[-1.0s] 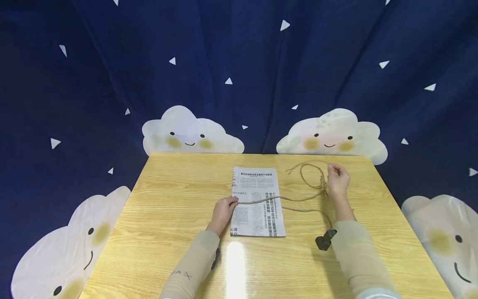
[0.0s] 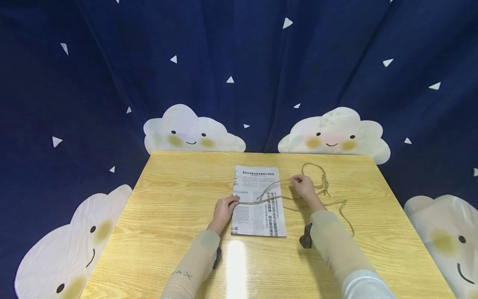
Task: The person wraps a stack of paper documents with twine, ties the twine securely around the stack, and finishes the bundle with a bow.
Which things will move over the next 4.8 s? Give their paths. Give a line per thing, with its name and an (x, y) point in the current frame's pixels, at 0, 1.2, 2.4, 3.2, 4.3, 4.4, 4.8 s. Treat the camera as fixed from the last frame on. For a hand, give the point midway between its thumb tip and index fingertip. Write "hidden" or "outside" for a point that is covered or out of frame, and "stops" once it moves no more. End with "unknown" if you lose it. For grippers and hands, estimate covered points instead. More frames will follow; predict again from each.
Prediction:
length of brown twine: (282, 197) (273, 199) (274, 201) (271, 201) stops
left hand: (241, 199) (241, 199) (244, 212) (215, 206) (210, 198) (221, 198) (239, 204)
right hand: (293, 180) (267, 198) (302, 201) stops

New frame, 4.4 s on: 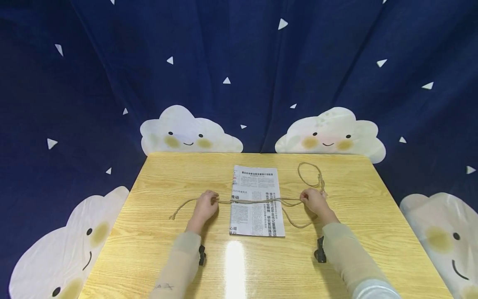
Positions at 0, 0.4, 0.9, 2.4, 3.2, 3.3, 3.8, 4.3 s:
length of brown twine: (267, 200) (266, 201) (264, 197) (261, 192) (261, 197) stops
left hand: (219, 199) (237, 205) (223, 200) (234, 199) (218, 197) (215, 198) (208, 200) (233, 198)

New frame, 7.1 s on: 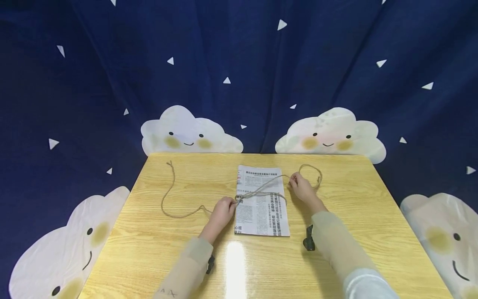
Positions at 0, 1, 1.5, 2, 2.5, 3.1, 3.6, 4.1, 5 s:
left hand: (237, 205) (253, 231) (242, 220) (234, 208) (233, 200) (228, 205) (226, 209) (227, 208) (227, 199)
right hand: (292, 180) (281, 189) (288, 201) (284, 216) (283, 219) (296, 191) (293, 191) unknown

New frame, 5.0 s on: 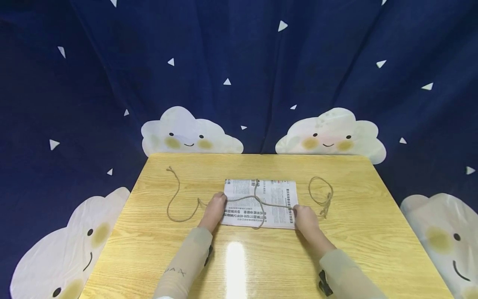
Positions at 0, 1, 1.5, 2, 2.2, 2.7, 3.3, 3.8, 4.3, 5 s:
stack of folded newspapers: (259, 203) (261, 206) (261, 206) (262, 208) (262, 207) (263, 208) (263, 205) (264, 193) (264, 182) (261, 201)
length of brown twine: (257, 198) (258, 202) (258, 201) (258, 202) (259, 202) (260, 203) (260, 200) (261, 191) (259, 182) (253, 201)
left hand: (228, 200) (225, 205) (224, 203) (226, 202) (227, 200) (227, 199) (226, 197) (224, 187) (221, 177) (223, 200)
right hand: (297, 211) (302, 205) (300, 205) (302, 207) (303, 206) (302, 203) (302, 202) (307, 192) (307, 180) (302, 198)

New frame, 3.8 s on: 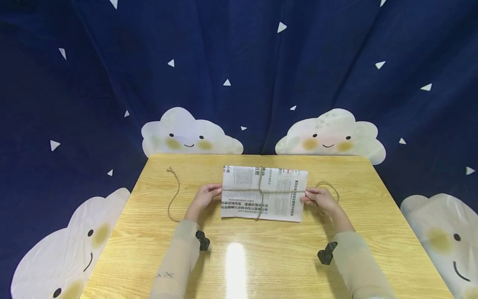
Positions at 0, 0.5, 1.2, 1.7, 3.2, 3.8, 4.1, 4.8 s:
stack of folded newspapers: (264, 194) (264, 182) (260, 202) stops
length of brown twine: (261, 191) (258, 182) (253, 201) stops
left hand: (224, 188) (221, 177) (223, 201) unknown
right hand: (307, 192) (306, 181) (302, 199) (300, 205) stops

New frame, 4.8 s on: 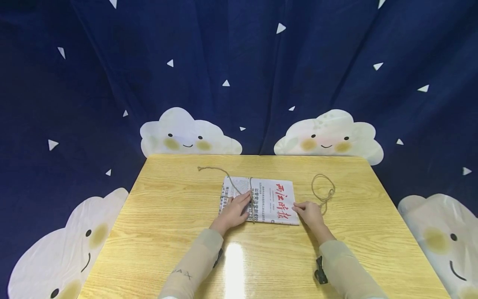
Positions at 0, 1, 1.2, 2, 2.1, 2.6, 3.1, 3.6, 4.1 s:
left hand: (252, 203) (229, 197) (229, 198) (229, 203) stops
right hand: (295, 207) (295, 207) (295, 207) (295, 207) (296, 206) (295, 203) (265, 202) (254, 203) (276, 190)

